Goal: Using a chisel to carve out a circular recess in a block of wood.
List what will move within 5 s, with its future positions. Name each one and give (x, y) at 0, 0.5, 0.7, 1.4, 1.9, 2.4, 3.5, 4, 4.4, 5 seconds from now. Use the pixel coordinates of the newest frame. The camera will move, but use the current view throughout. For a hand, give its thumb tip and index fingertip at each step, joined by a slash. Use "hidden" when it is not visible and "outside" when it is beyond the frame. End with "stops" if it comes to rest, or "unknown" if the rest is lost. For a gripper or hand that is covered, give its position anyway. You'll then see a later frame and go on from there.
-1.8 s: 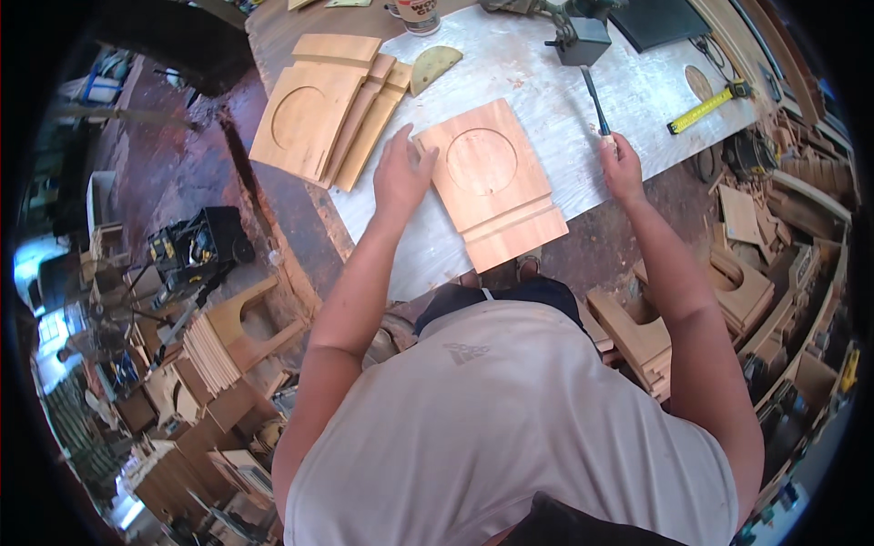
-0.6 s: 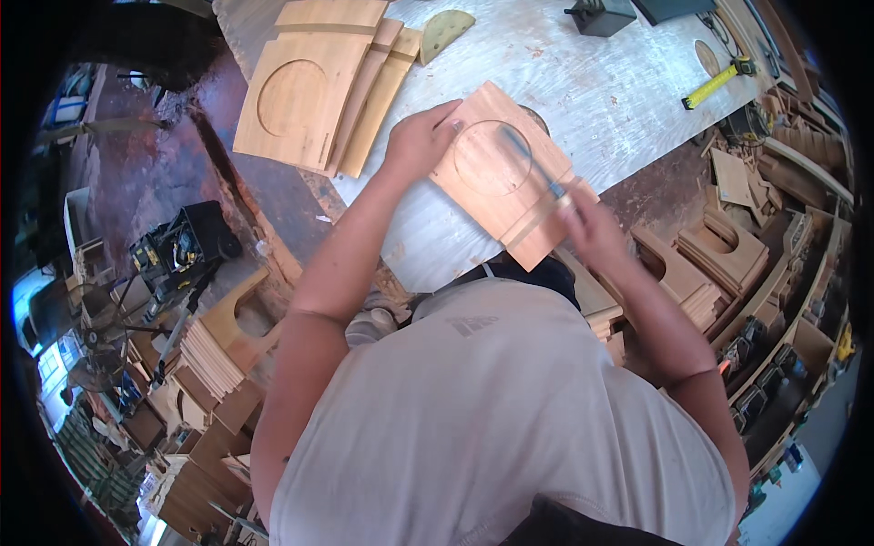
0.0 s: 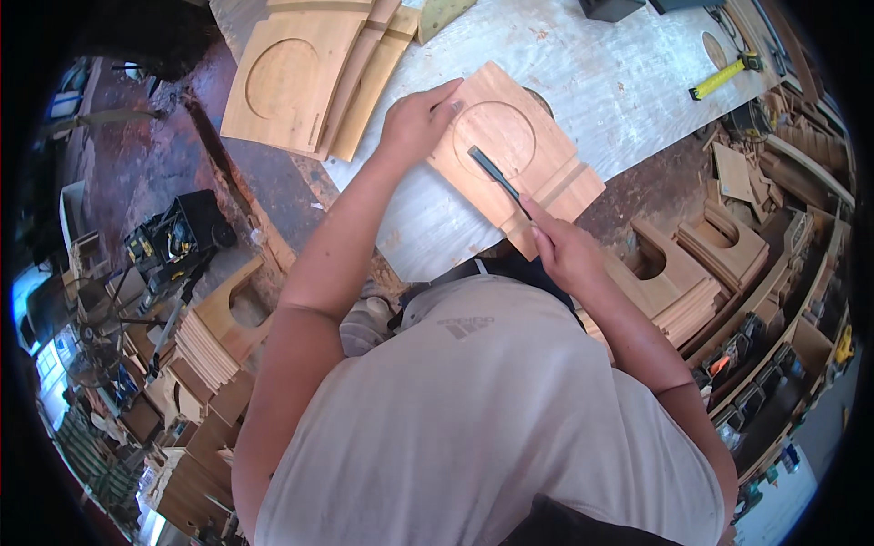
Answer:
wooden board with circular recess: (508, 158) (511, 158) (504, 143) (529, 149) (506, 144) (494, 153) (482, 175) stops
wood-handled chisel: (513, 194) (513, 193) (499, 185) (524, 185) (508, 189) (527, 203) (510, 205) (505, 209) (501, 214) (509, 203)
left hand: (459, 100)/(457, 80) (460, 99)/(459, 79) (453, 97)/(456, 87) (476, 95)/(477, 79) (451, 97)/(453, 85) (429, 136)/(411, 108) (431, 130)/(430, 91) stops
right hand: (535, 228)/(526, 191) (530, 225)/(522, 190) (525, 223)/(519, 188) (540, 212)/(526, 180) (532, 224)/(523, 189) (549, 225)/(532, 195) (534, 222)/(513, 195) (527, 228)/(511, 200) (520, 234)/(507, 205) (535, 216)/(516, 192)

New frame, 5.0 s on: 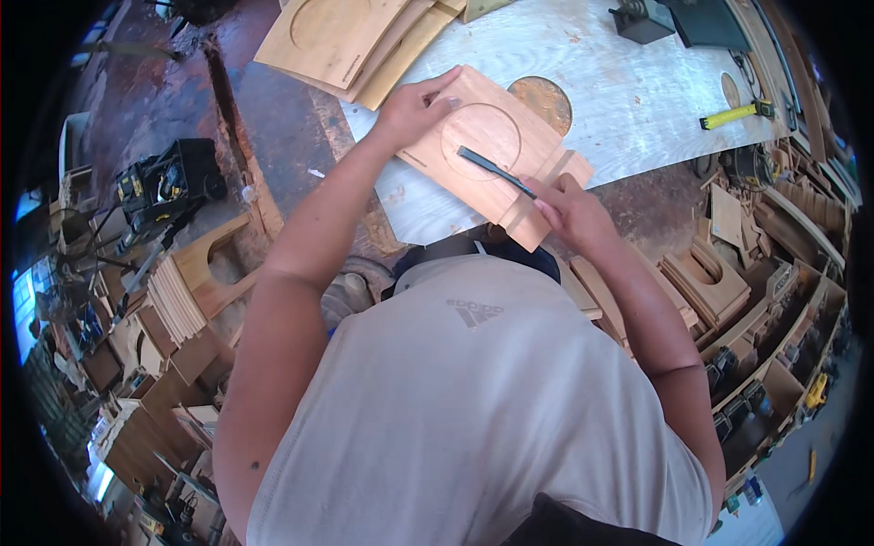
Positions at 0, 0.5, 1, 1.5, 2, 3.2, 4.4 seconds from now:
wood-handled chisel: (516, 183) (510, 148) (513, 165) (516, 176) (513, 181) (522, 146) (517, 142)
right hand: (539, 199)/(524, 174) (546, 158)/(523, 138) (546, 186)/(527, 161) (542, 197)/(525, 169) (535, 205)/(523, 177) (555, 154)/(533, 140) (548, 147)/(530, 134)

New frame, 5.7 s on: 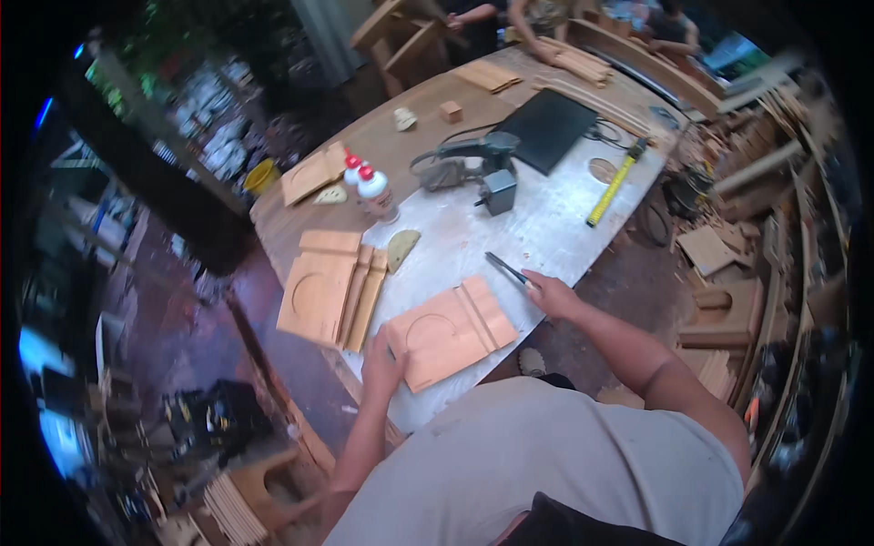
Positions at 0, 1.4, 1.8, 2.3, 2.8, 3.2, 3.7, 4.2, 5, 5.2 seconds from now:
wood-handled chisel: (520, 277) (501, 237) stops
folded yellow sanding disc: (402, 248) (429, 228) (451, 287) (435, 333) (432, 322) hidden hidden hidden hidden hidden
left hand: (406, 351)/(383, 328) (425, 236)/(418, 232) (429, 282)/(431, 281) (392, 353)/(374, 344) (399, 332)/(387, 319) (403, 319)/(392, 304) stops
right hand: (529, 290)/(525, 267) (496, 282)/(477, 265) (486, 276)/(468, 251) (462, 337)/(435, 330) (458, 341)/(439, 327) (438, 349)/(426, 331) (451, 337)/(437, 320) (443, 359)/(430, 341) (437, 355)/(426, 337) (436, 354)/(425, 335)

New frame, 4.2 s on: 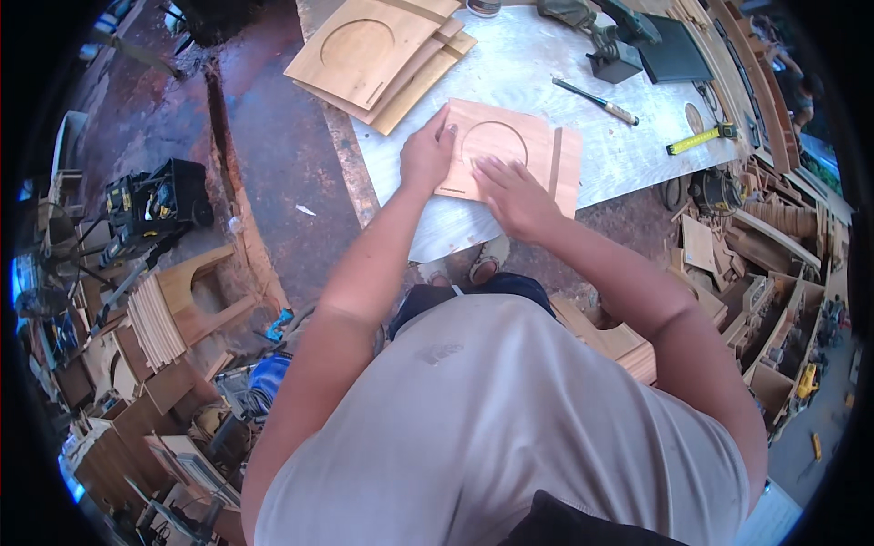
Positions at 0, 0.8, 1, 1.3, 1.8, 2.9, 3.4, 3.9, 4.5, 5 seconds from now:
right hand: (484, 187)/(476, 160) (477, 180)/(472, 153) (477, 178)/(471, 151) (474, 182)/(467, 156) (478, 183)/(472, 156) (490, 164)/(486, 135) (495, 189)/(480, 164) (491, 190)/(470, 172) (493, 163)/(468, 144) (510, 171)/(481, 159)

